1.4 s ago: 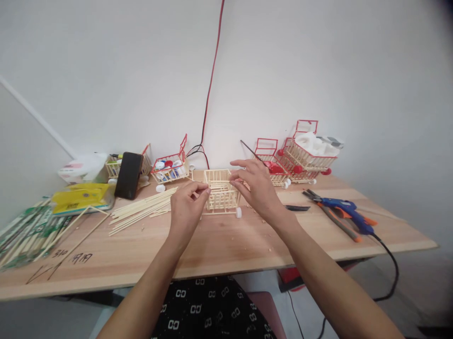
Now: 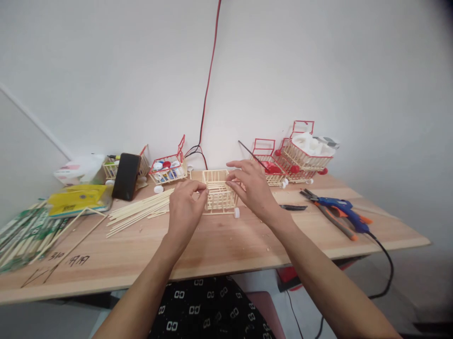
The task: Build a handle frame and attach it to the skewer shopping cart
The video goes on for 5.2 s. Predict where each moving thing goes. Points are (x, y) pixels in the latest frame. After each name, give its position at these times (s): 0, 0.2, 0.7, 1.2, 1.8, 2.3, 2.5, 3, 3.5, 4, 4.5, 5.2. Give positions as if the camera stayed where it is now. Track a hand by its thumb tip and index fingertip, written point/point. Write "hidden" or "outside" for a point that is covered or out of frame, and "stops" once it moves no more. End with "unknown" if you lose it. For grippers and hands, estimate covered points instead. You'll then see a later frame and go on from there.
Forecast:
plain skewer shopping cart with white wheels: (219, 193) (219, 193) (219, 193) (219, 194) (219, 193) (219, 193) (219, 193) (219, 194) (228, 195) stops
left hand: (205, 191)/(208, 192) (205, 191)/(208, 192) (204, 191)/(208, 192) (204, 190)/(208, 191) (204, 191)/(206, 191) (204, 191)/(207, 192) (204, 191)/(207, 191) (200, 187)/(202, 183) (231, 183)/(232, 184) stops
right hand: (229, 181)/(228, 183) (229, 181)/(227, 183) (229, 181)/(228, 184) (227, 183)/(227, 182) (241, 191)/(239, 185) (239, 190)/(235, 186) (236, 190)/(235, 184) (240, 189)/(236, 186) stops

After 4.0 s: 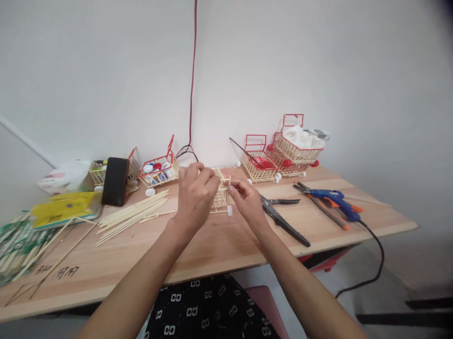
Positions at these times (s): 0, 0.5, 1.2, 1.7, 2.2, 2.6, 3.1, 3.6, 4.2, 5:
plain skewer shopping cart with white wheels: (219, 195) (219, 195) (219, 194) (210, 192) stops
left hand: (220, 182)/(220, 184) (220, 181)/(219, 183) (220, 181)/(219, 183) (193, 182)/(196, 174) (195, 187)/(197, 189) (194, 188)/(197, 191) (193, 188)/(198, 192) (193, 188)/(197, 189) (178, 193)/(185, 194) (189, 216)/(195, 213)
right hand: (230, 186)/(226, 186) (228, 187)/(225, 187) (229, 187)/(226, 187) (234, 185)/(228, 180) (230, 184)/(222, 180) (230, 185)/(221, 182) (229, 185)/(220, 183) (230, 185)/(222, 181) (239, 186)/(235, 198) (224, 214)/(217, 214)

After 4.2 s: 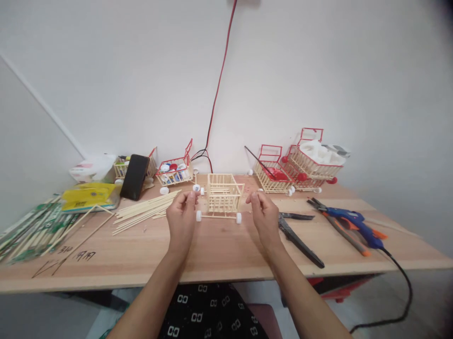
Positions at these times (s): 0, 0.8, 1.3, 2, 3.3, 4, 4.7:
left hand: (194, 194)/(199, 196) (202, 218)/(207, 215) (215, 229)/(221, 220) (215, 233)/(224, 230) (212, 235)/(223, 233) (220, 235)/(223, 234) (213, 231)/(222, 234)
right hand: (253, 194)/(248, 205) (237, 219)/(229, 219) (221, 223)/(217, 221) (222, 226)/(222, 234) (221, 228)/(221, 232) (235, 218)/(236, 232) (236, 217)/(225, 225)

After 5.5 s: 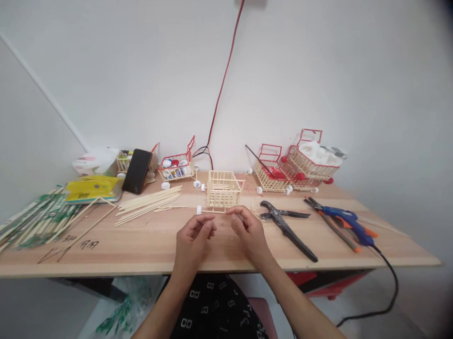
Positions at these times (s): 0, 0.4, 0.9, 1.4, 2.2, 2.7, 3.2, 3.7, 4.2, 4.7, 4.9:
left hand: (212, 222)/(214, 219) (201, 215)/(200, 211) (198, 211)/(197, 230) (204, 188)/(205, 184) (210, 186)/(212, 188) stops
right hand: (232, 216)/(228, 216) (254, 205)/(251, 202) (250, 208)/(246, 207) (256, 195)/(250, 186) (243, 189)/(236, 185) (242, 191)/(234, 185) (242, 192)/(235, 185) (242, 192)/(235, 185) (242, 192)/(235, 184) (245, 184)/(244, 169) (223, 183)/(217, 171)

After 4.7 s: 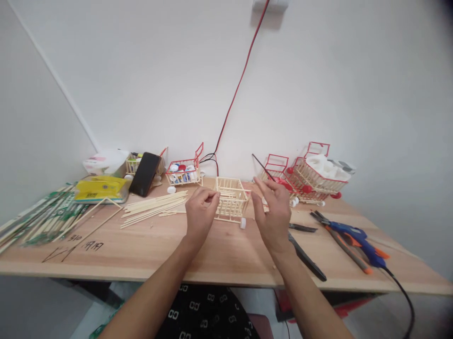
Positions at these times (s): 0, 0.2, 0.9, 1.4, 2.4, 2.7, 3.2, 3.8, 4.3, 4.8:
plain skewer shopping cart with white wheels: (230, 200) (226, 202) (230, 201) (230, 201) (229, 200) (229, 200) (228, 198) (236, 193) (235, 187) (235, 187)
left hand: (218, 194)/(220, 200) (218, 194)/(220, 200) (209, 194)/(213, 190) (215, 196)/(217, 192) (218, 197)/(218, 196) (218, 197)/(218, 198) (201, 205)/(207, 193) (210, 212)/(215, 201) (206, 206)/(211, 200) (215, 204)/(205, 219)
right hand: (254, 194)/(254, 179) (232, 192)/(226, 179) (269, 190)/(260, 181) (269, 205)/(265, 191) (250, 199)/(243, 192) (251, 202)/(243, 193) (246, 204)/(246, 192) (252, 197)/(253, 185) (260, 194)/(255, 188) (236, 217)/(245, 234)

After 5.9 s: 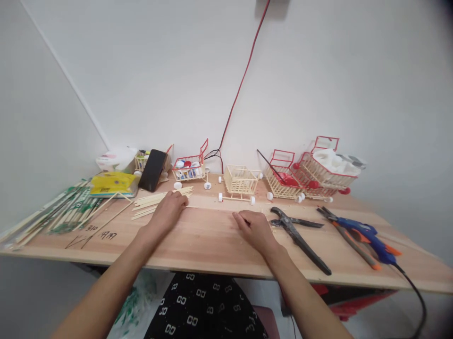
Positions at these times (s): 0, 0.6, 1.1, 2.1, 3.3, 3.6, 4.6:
short bamboo skewer: hidden (207, 181) (249, 157) (241, 160) (242, 167) stops
left hand: (184, 205)/(188, 209) (204, 185)/(206, 186) (243, 157)/(245, 159) (233, 151)/(232, 158) (233, 165)/(234, 168) stops
right hand: (235, 215)/(244, 230) (244, 207)/(247, 221) (281, 162)/(274, 158) (254, 164)/(255, 166) (254, 165)/(254, 168) (253, 165)/(253, 168) (258, 159)/(253, 160)

